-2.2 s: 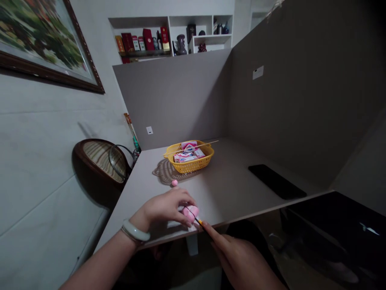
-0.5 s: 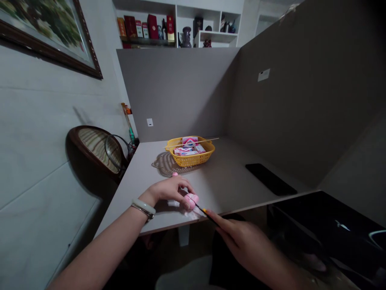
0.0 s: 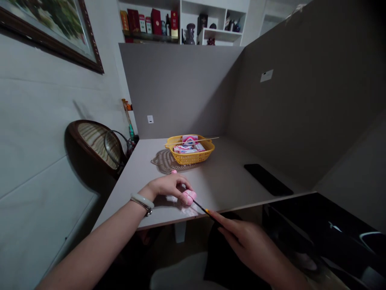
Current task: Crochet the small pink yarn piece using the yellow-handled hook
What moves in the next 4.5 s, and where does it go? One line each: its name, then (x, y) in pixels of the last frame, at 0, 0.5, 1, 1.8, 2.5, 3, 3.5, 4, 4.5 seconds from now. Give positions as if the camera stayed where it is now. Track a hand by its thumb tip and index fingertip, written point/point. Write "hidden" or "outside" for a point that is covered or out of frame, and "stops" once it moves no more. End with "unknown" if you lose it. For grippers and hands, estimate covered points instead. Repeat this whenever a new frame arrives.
yellow-handled hook tool: (206, 211) (203, 209) (197, 204) (199, 206) (205, 210) (203, 208) (195, 204) (194, 203) (198, 207)
right hand: (220, 225)/(205, 209) (217, 225)/(201, 207) (214, 222)/(198, 205) (220, 223)/(200, 206) (219, 222)/(201, 207) (218, 223)/(201, 207) (212, 219)/(196, 202) (210, 219)/(195, 201) (213, 221)/(197, 205)

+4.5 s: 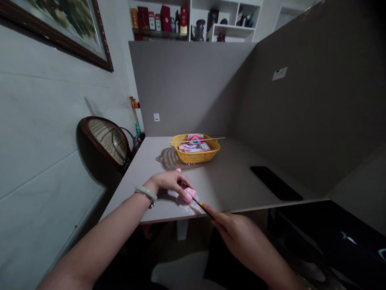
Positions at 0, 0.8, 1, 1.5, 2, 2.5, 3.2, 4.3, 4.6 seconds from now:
yellow-handled hook tool: (201, 205) (201, 204) (200, 202) (196, 199) (199, 203) (206, 208) (198, 201) (196, 199) (207, 206)
right hand: (215, 221)/(200, 203) (215, 217)/(199, 201) (215, 218)/(200, 200) (212, 215)/(198, 198) (213, 217)/(199, 201) (218, 222)/(203, 204) (211, 214)/(198, 199) (212, 215)/(198, 199) (218, 219)/(203, 204)

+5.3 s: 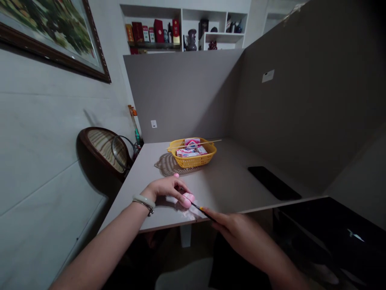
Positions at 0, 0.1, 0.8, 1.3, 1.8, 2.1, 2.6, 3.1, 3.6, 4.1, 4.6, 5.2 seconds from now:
yellow-handled hook tool: (201, 209) (206, 212) (200, 209) (201, 208) (194, 203) (205, 210) (194, 204) (193, 203) (197, 207) (203, 210) (200, 208) (196, 206)
right hand: (214, 223)/(199, 208) (216, 223)/(201, 209) (212, 222)/(198, 207) (213, 222)/(199, 207) (209, 218)/(197, 203) (216, 224)/(201, 209) (211, 221)/(197, 204) (207, 218)/(195, 202) (210, 221)/(196, 206) (214, 222)/(200, 209) (213, 223)/(198, 206) (209, 219)/(196, 203)

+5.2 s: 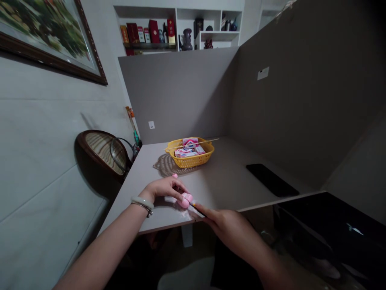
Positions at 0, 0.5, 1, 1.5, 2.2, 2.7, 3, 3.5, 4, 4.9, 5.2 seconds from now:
yellow-handled hook tool: (194, 205) (203, 209) (199, 208) (192, 204) (200, 208) (191, 203) (197, 207) (191, 203) (194, 207) (201, 210) (200, 210)

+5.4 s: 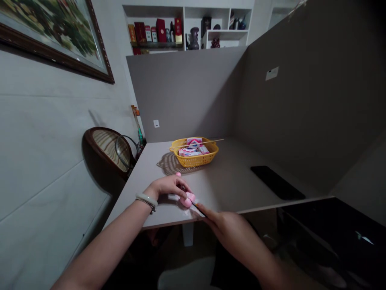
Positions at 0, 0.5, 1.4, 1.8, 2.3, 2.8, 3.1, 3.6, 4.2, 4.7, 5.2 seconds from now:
yellow-handled hook tool: (196, 205) (195, 205) (203, 210) (204, 212) (201, 209) (195, 205) (198, 206) (195, 205) (197, 206) (196, 208) (196, 209)
left hand: (187, 200)/(191, 195) (186, 200)/(191, 195) (187, 201)/(191, 196) (186, 200)/(191, 196) (187, 200)/(191, 196) (188, 198)/(192, 196) (187, 199)/(191, 196) (187, 199)/(191, 195) (186, 189)/(188, 184) (189, 204)/(183, 202) (189, 205)/(186, 199)
right hand: (211, 220)/(198, 203) (208, 218)/(196, 202) (213, 222)/(199, 207) (213, 222)/(200, 209) (213, 221)/(199, 207) (209, 218)/(197, 203) (211, 220)/(198, 205) (210, 219)/(196, 203) (207, 219)/(196, 202) (213, 234)/(196, 207) (214, 241)/(196, 209)

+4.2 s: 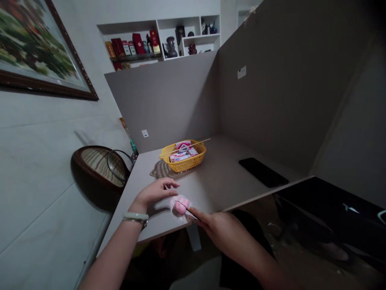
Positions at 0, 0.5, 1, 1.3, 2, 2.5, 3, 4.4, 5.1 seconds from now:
yellow-handled hook tool: (189, 209) (189, 212) (190, 213) (190, 212) (193, 217) (196, 221) (194, 218) (190, 207) (194, 213)
left hand: (178, 195)/(180, 189) (181, 209)/(176, 208) (182, 210)/(179, 204) (182, 210)/(180, 204) (180, 210)/(178, 207) (179, 210)/(177, 207) (178, 209)/(177, 208) (177, 203)/(177, 204) (177, 203)/(176, 203)
right hand: (201, 220)/(189, 206) (207, 235)/(189, 210) (210, 241)/(189, 212) (209, 233)/(190, 210) (214, 236)/(193, 216) (215, 238)/(194, 217) (217, 238)/(195, 220) (208, 223)/(189, 206) (210, 228)/(192, 210)

